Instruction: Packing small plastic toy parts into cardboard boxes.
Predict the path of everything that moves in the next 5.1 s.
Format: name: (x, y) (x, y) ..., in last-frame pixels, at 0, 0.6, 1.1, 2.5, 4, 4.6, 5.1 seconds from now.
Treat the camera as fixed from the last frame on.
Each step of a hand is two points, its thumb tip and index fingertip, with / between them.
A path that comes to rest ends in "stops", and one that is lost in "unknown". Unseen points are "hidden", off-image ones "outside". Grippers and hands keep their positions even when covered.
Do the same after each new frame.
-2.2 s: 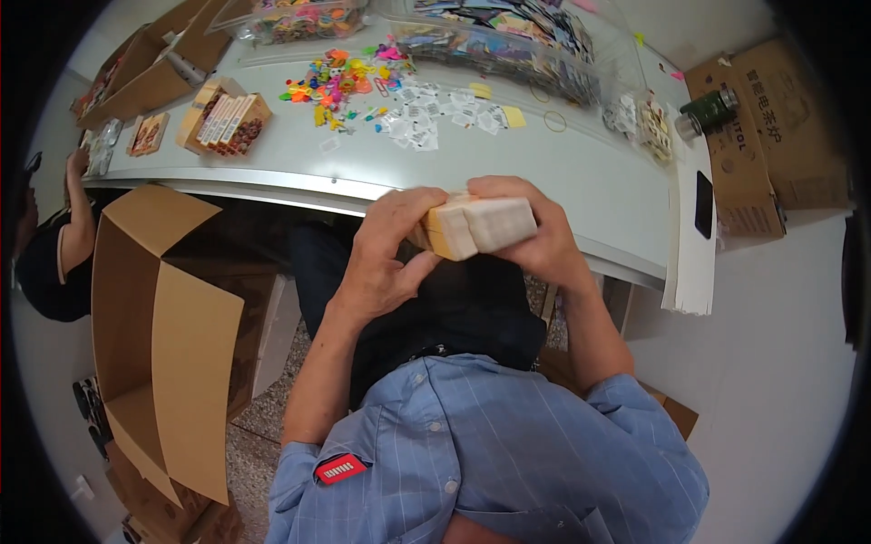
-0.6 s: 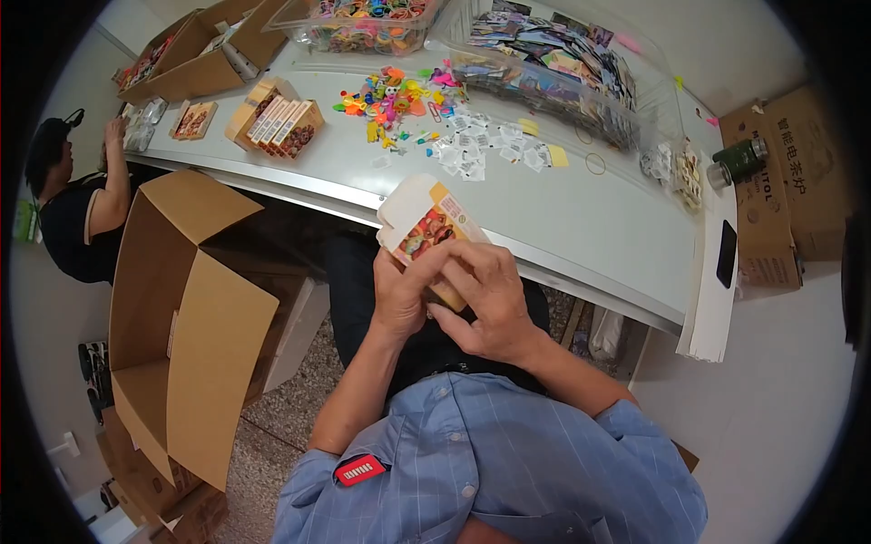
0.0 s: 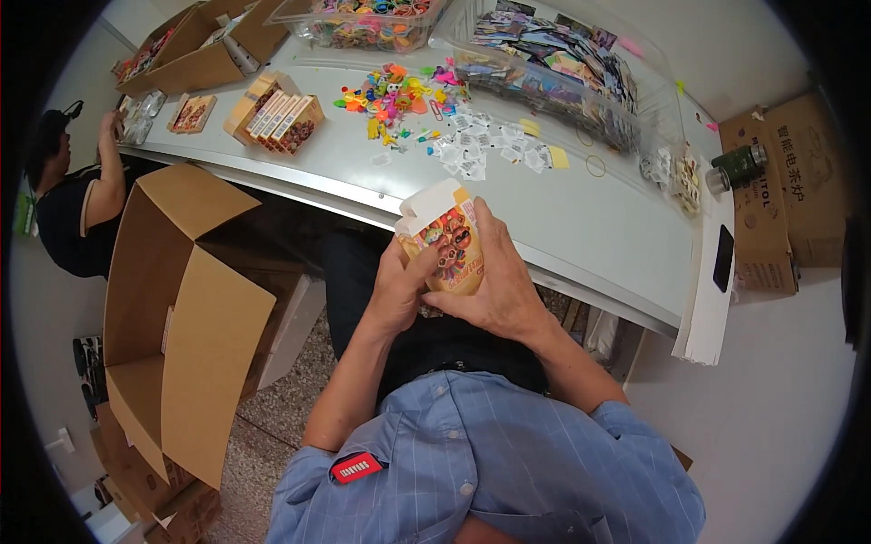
stack of flat yellow printed cartons: (446, 239) (473, 252) (496, 252) (463, 240) (582, 215) (613, 198) (621, 191)
left hand: (445, 245)/(442, 219) (459, 267)/(444, 214) (511, 279)/(460, 217) (467, 234)/(469, 214) (585, 212)/(555, 181) (604, 205)/(591, 181) (609, 213)/(595, 175)
right hand: (433, 301)/(482, 199) (489, 284)/(475, 209) (528, 279)/(484, 237) (491, 227)/(499, 190) (596, 224)/(593, 202) (623, 204)/(638, 196) (631, 203)/(653, 192)

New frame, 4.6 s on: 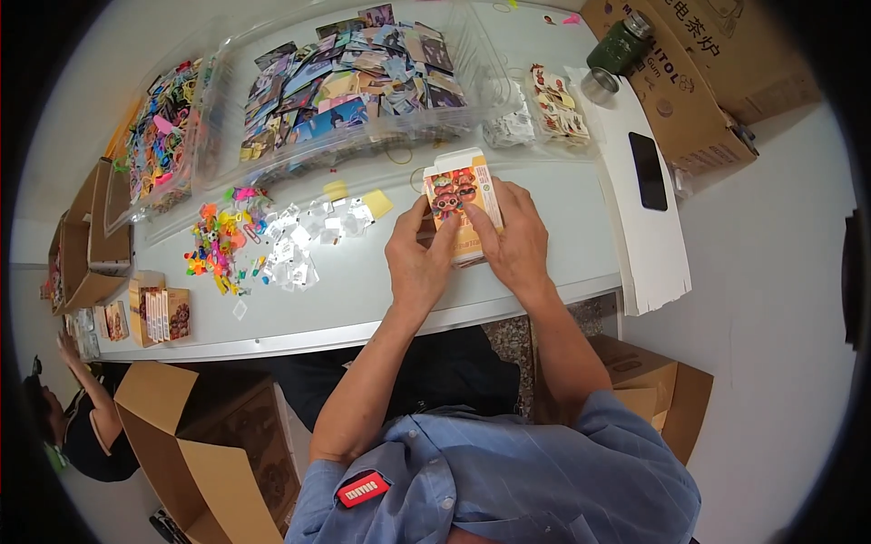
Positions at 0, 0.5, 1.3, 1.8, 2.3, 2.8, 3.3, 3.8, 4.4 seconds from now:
single yellow printed carton: hidden hidden (361, 332) (238, 339) (216, 532) outside outside outside outside
left hand: (453, 221)/(431, 198) (464, 226)/(428, 194) (381, 392)/(372, 311) (213, 398)/(227, 329) outside/(185, 522) outside outside outside outside
right hand: (474, 207)/(492, 181) (482, 202)/(501, 173) (383, 327)/(372, 323) (261, 340)/(274, 333) (220, 516)/(239, 518) outside outside outside outside

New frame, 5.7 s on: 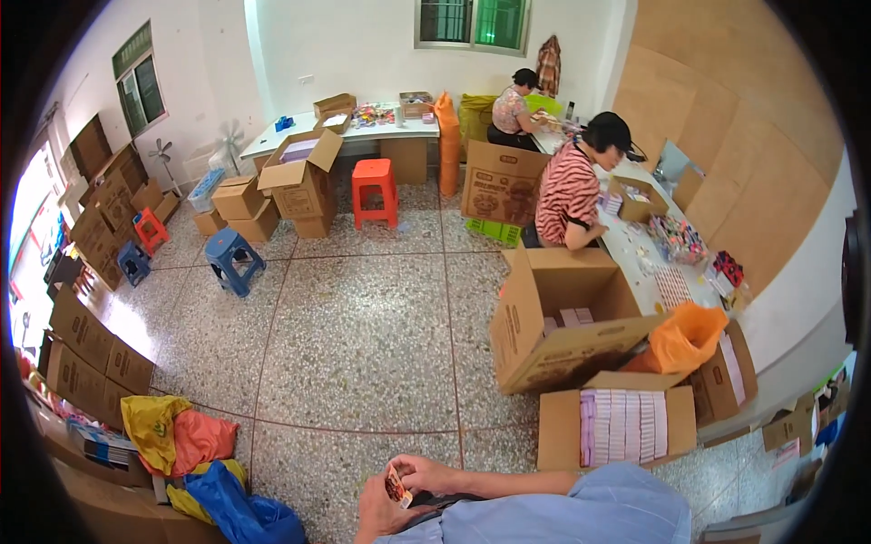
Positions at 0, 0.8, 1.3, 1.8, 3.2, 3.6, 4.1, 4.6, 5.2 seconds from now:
single yellow printed carton: (397, 486) (372, 277) (376, 194) (390, 151) (431, 109) (431, 107) (434, 103) (439, 99) (440, 99)
left hand: (430, 511)/(390, 474) (381, 277)/(374, 276) (379, 192)/(378, 193) (387, 151)/(388, 153) (428, 109)/(428, 110) (430, 106)/(428, 107) (433, 103)/(430, 103) (435, 98)/(432, 98) (439, 98)/(435, 99)
right hand: (397, 482)/(385, 470) (375, 273)/(371, 277) (378, 186)/(376, 195) (395, 146)/(393, 153) (435, 106)/(434, 111) (434, 106)/(434, 111) (437, 101)/(435, 105) (441, 95)/(439, 100) (443, 97)/(442, 101)

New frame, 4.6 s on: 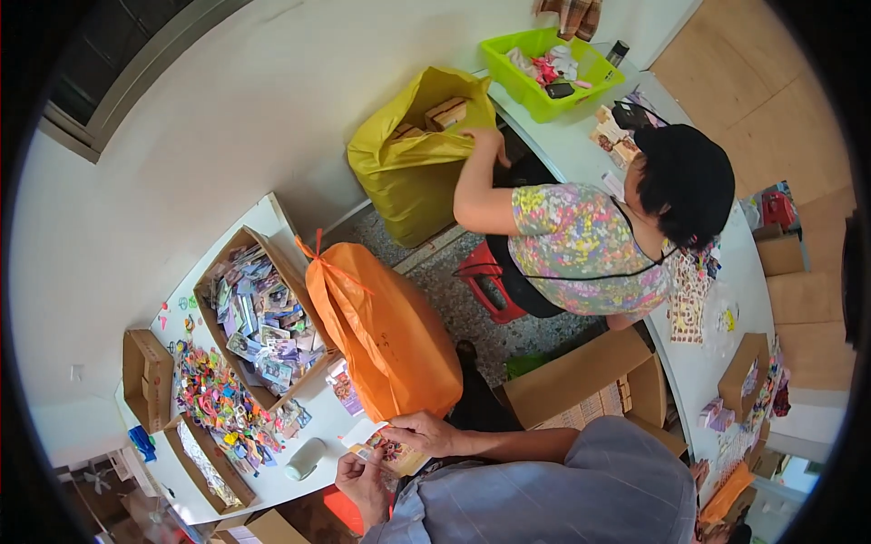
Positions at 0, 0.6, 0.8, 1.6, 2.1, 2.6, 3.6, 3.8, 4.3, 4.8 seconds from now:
single yellow printed carton: (391, 450) (388, 433) (389, 432) (416, 451) (455, 489) (486, 539) outside outside outside outside
left hand: (375, 453)/(364, 452) (380, 436)/(363, 428) (387, 437)/(370, 427) (411, 458)/(406, 433) (445, 489)/(449, 460) (477, 539)/(486, 527) outside outside outside outside
right hand: (387, 436)/(385, 438) (389, 421)/(389, 420) (392, 418)/(393, 418) (423, 448)/(428, 421) (468, 491)/(484, 470) (494, 537)/(496, 530) outside outside outside outside

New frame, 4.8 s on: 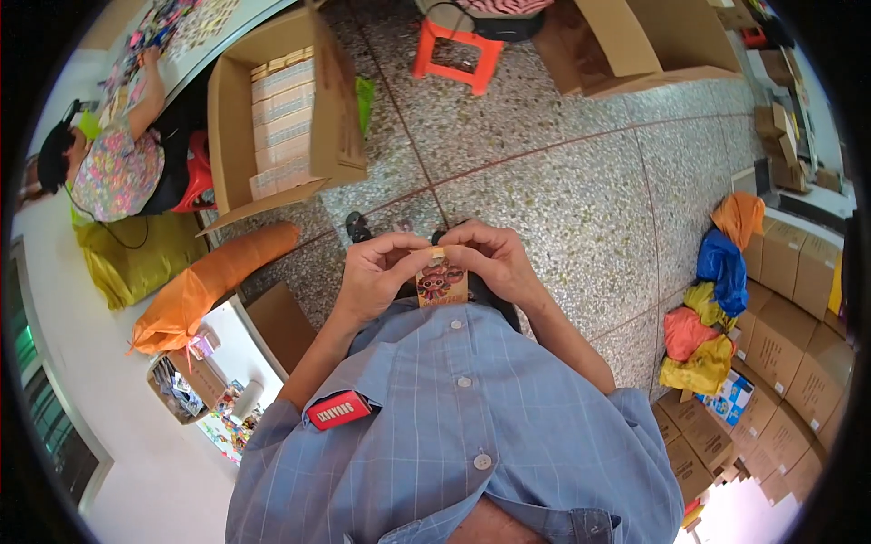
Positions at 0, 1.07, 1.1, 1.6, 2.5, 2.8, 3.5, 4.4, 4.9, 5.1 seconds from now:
single yellow printed carton: (441, 279) (645, 206) (652, 206) (725, 230) (781, 177) (782, 155) (787, 103) (794, 81) stops
left hand: (423, 256)/(429, 248) (645, 182)/(640, 186) (653, 181)/(647, 185) (725, 215)/(720, 216) (783, 178)/(790, 183) (781, 151)/(780, 144) (787, 100)/(785, 96) (794, 79)/(792, 75) stops
right hand: (452, 252)/(443, 250) (654, 199)/(648, 196) (660, 199)/(655, 196) (729, 228)/(726, 222) (782, 184)/(771, 178) (784, 160)/(783, 158) (789, 108)/(787, 107) (796, 84)/(795, 84) stops

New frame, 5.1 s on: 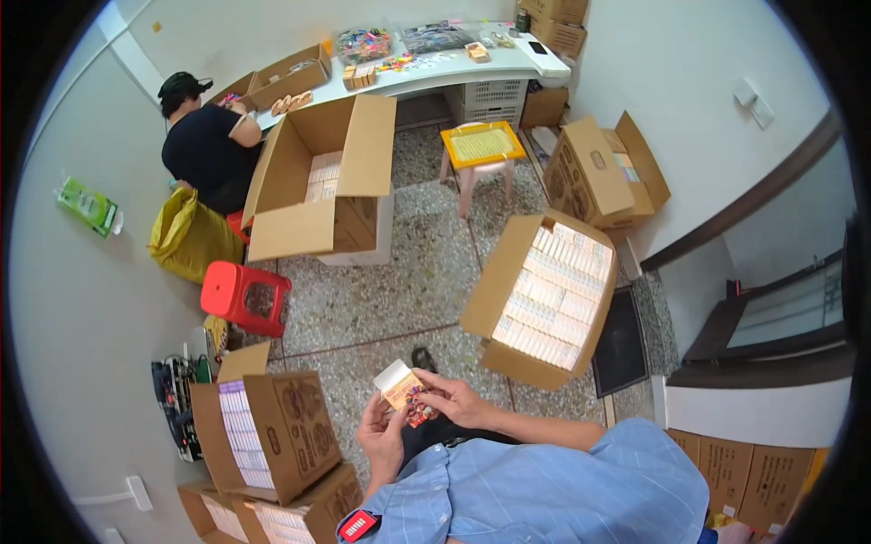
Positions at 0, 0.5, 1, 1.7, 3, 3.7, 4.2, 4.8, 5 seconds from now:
single yellow printed carton: (406, 394) (410, 219) (420, 114) (438, 67) (458, 58) (453, 55) (450, 60) (457, 64) (457, 63)
purple picture card: hidden hidden hidden hidden (468, 27) (467, 33) (453, 39) (454, 49) (456, 60)
left hand: (402, 409)/(381, 389) (400, 224)/(392, 207) (415, 117)/(405, 114) (433, 71)/(427, 67) (455, 64)/(450, 58) (452, 58)/(446, 51) (446, 63)/(440, 58) (452, 66)/(447, 61) (452, 67)/(448, 61)
right hand: (424, 396)/(414, 367) (419, 225)/(423, 206) (442, 111)/(444, 109) (468, 52)/(469, 55) (472, 24)/(475, 25) (475, 30)/(473, 28) (462, 33)/(459, 32) (461, 46)/(457, 44) (463, 41)/(460, 40)

